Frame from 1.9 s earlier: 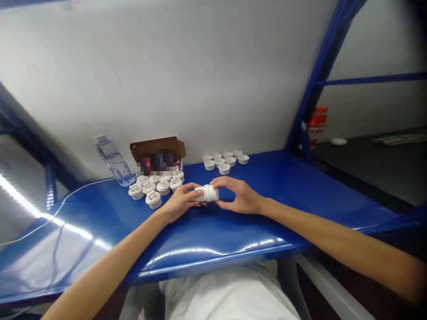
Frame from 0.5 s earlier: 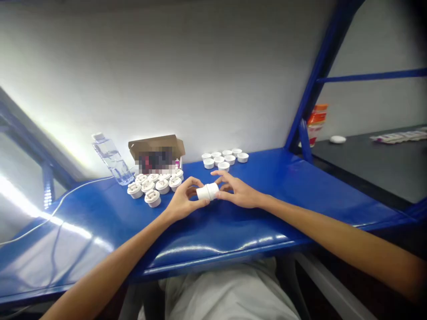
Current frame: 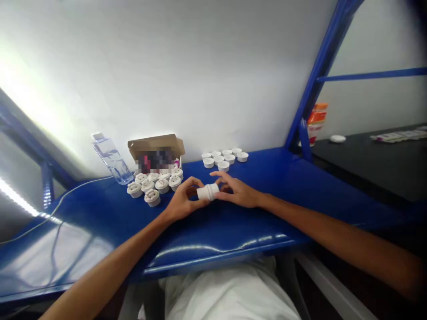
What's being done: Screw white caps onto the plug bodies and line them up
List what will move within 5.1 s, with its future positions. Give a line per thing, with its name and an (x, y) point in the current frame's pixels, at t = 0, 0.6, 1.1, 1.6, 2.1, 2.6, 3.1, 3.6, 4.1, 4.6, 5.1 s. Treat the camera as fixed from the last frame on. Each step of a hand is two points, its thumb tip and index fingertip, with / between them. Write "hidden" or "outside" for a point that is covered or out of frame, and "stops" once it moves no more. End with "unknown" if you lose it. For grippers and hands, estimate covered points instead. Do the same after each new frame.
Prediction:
white plug cap: (214, 191) (215, 192) (215, 192) (215, 192) (214, 189) (215, 189) (216, 190) (217, 186) (193, 164) (185, 158) (186, 156)
white plug body: (203, 193) (203, 194) (203, 194) (203, 194) (203, 192) (203, 192) (203, 192) (213, 196) (193, 171) (185, 164) (187, 162)
left hand: (210, 203)/(202, 190) (211, 204)/(203, 191) (211, 203)/(203, 190) (211, 203)/(202, 190) (211, 201)/(202, 189) (210, 197)/(201, 188) (210, 197)/(202, 190) (213, 206)/(211, 197) (210, 210)/(210, 207) (210, 211)/(211, 208) (203, 200)/(203, 197)
right hand: (216, 197)/(210, 176) (217, 200)/(211, 176) (217, 200)/(213, 183) (218, 201)/(213, 184) (218, 201)/(213, 183) (218, 199)/(215, 180) (217, 201)/(213, 184) (217, 194)/(214, 176) (202, 170)/(194, 163) (198, 167)/(187, 150) (226, 172)/(220, 161)

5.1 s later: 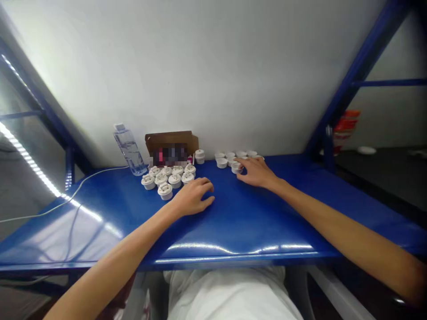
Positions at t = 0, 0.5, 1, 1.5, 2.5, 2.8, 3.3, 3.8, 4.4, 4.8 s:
white plug cap: (236, 167) (215, 190) (219, 186) (216, 179) stops
white plug body: (187, 179) (190, 179) (207, 185) (217, 192) (207, 183) (207, 182) (206, 183) (209, 181) stops
left hand: (213, 198)/(214, 195) (192, 181)/(191, 175) (207, 191)/(208, 180) (218, 197)/(213, 176) (209, 175)/(207, 181) (208, 172)/(209, 182) (209, 173)/(208, 182) (214, 186)/(208, 177) stops
right hand: (238, 172)/(232, 161) (228, 195)/(216, 186) (217, 197)/(211, 184) (214, 190)/(213, 177) (221, 190)/(214, 178) (220, 188)/(215, 177) (219, 190)/(214, 179) (217, 182)/(214, 182) (221, 172)/(218, 171) (219, 179)/(216, 169)

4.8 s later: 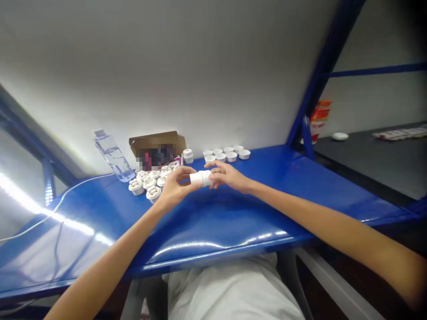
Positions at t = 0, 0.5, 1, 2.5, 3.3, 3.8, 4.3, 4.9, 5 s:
white plug cap: (207, 178) (206, 176) (207, 177) (196, 153) stops
white plug body: (196, 180) (194, 178) (195, 178) (197, 159) stops
white plug cap: (209, 159) (209, 159) (209, 159) (209, 159) (214, 182) (209, 180) (209, 174) (204, 181) (202, 185)
white plug body: (178, 171) (178, 171) (178, 171) (178, 171) (178, 171) (185, 175) (201, 179) (201, 187) (201, 190)
left hand: (203, 184)/(196, 176) (202, 184)/(195, 175) (202, 184)/(195, 175) (199, 188)/(199, 191) (183, 185)/(184, 168) (192, 187)/(191, 180) (202, 193)/(200, 179) (208, 195)/(204, 183) (208, 196)/(204, 183)
right hand: (208, 178)/(205, 168) (208, 177)/(205, 167) (208, 175)/(205, 170) (198, 155)/(196, 153) (218, 188)/(206, 175) (209, 185)/(208, 176) (209, 177)/(206, 169) (206, 189)/(200, 176) (205, 194)/(198, 182)

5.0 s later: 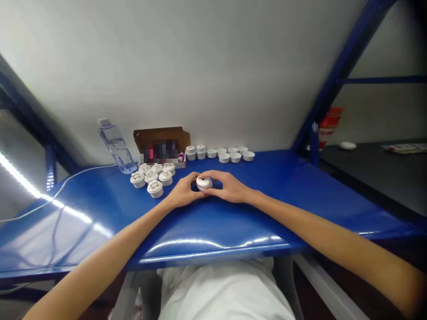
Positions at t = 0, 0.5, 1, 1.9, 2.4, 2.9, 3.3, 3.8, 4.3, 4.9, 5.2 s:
white plug cap: (204, 182) (211, 177) (212, 181) (213, 181) (212, 173) (191, 155) stops
white plug body: (204, 188) (200, 180) (202, 180) (202, 182) (206, 181) (191, 163) stops
white plug cap: (211, 153) (211, 153) (211, 153) (211, 153) (211, 153) (211, 153) (211, 153) (213, 175) (205, 173) (205, 175) (208, 176)
white plug body: (169, 168) (169, 168) (169, 168) (169, 168) (169, 168) (169, 168) (169, 168) (170, 170) (191, 179) (195, 180) (196, 178)
left hand: (209, 194)/(205, 181) (206, 183)/(205, 177) (208, 188)/(205, 176) (209, 188)/(205, 178) (207, 188)/(202, 184) (203, 194)/(203, 194) (195, 184)/(195, 183) (173, 178)/(170, 166) (192, 185)/(195, 174) (204, 188)/(196, 173) (202, 180)/(201, 175)
right hand: (206, 192)/(200, 179) (212, 188)/(210, 171) (210, 174)/(211, 181) (210, 179)/(209, 181) (209, 175)/(212, 170) (193, 159)/(195, 154) (211, 164)/(210, 148) (213, 185)/(211, 173) (204, 183)/(203, 168) (204, 185)/(202, 167) (208, 187)/(209, 172)

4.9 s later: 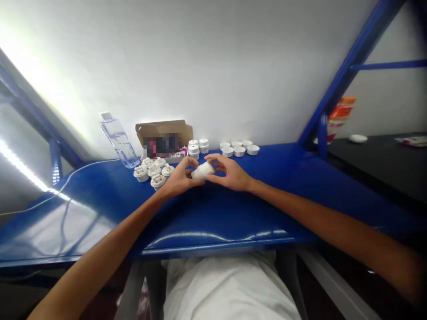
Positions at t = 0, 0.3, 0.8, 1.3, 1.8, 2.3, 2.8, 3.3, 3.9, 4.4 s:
white plug cap: (207, 169) (211, 170) (213, 172) (212, 172) (212, 173) (214, 173) (210, 169) (202, 148) stops
white plug body: (198, 174) (199, 172) (202, 172) (201, 172) (200, 171) (204, 172) (203, 174) (202, 156) stops
white plug cap: (228, 152) (228, 152) (228, 152) (228, 152) (228, 152) (228, 152) (228, 152) (225, 155) (224, 158) (214, 164)
white plug body: (167, 172) (167, 172) (167, 172) (167, 172) (167, 172) (167, 172) (167, 172) (167, 172) (169, 172) (199, 179)
left hand: (207, 182)/(199, 167) (205, 174)/(204, 169) (208, 179)/(203, 168) (207, 175)/(203, 170) (206, 173)/(203, 170) (209, 177)/(204, 171) (206, 183)/(202, 178) (203, 184)/(202, 185) (173, 174)/(176, 162) (204, 186)/(205, 167)
right hand: (207, 179)/(204, 161) (211, 181)/(212, 165) (213, 163)/(212, 172) (211, 173)/(210, 161) (210, 175)/(208, 174) (212, 171)/(209, 174) (206, 172)/(210, 162) (204, 151)/(205, 147) (224, 164)/(220, 149) (210, 173)/(215, 161)

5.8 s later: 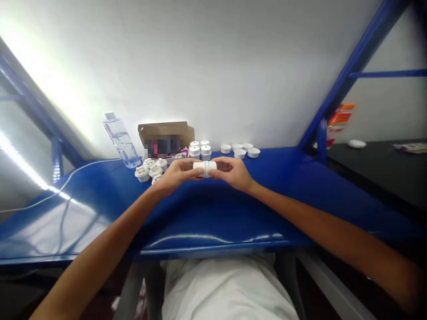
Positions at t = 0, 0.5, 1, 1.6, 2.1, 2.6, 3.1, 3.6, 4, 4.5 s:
white plug cap: (211, 168) (213, 169) (211, 167) (213, 171) (210, 169) (213, 170) (211, 168) (213, 173) (213, 170) (221, 159)
white plug body: (199, 169) (201, 170) (198, 168) (202, 171) (199, 169) (202, 169) (200, 169) (202, 173) (202, 173) (221, 167)
left hand: (204, 170)/(206, 167) (208, 179)/(206, 163) (204, 170)/(205, 164) (209, 178)/(206, 166) (203, 168)/(205, 166) (208, 177)/(206, 164) (207, 175)/(204, 165) (209, 180)/(204, 171) (211, 179)/(205, 171) (207, 186)/(205, 177)
right hand: (208, 175)/(207, 165) (210, 163)/(208, 173) (209, 179)/(208, 163) (213, 158)/(208, 175) (210, 179)/(210, 164) (212, 160)/(209, 173) (211, 169)/(210, 161) (210, 164)/(210, 177) (212, 166)/(211, 175) (219, 163)/(221, 155)

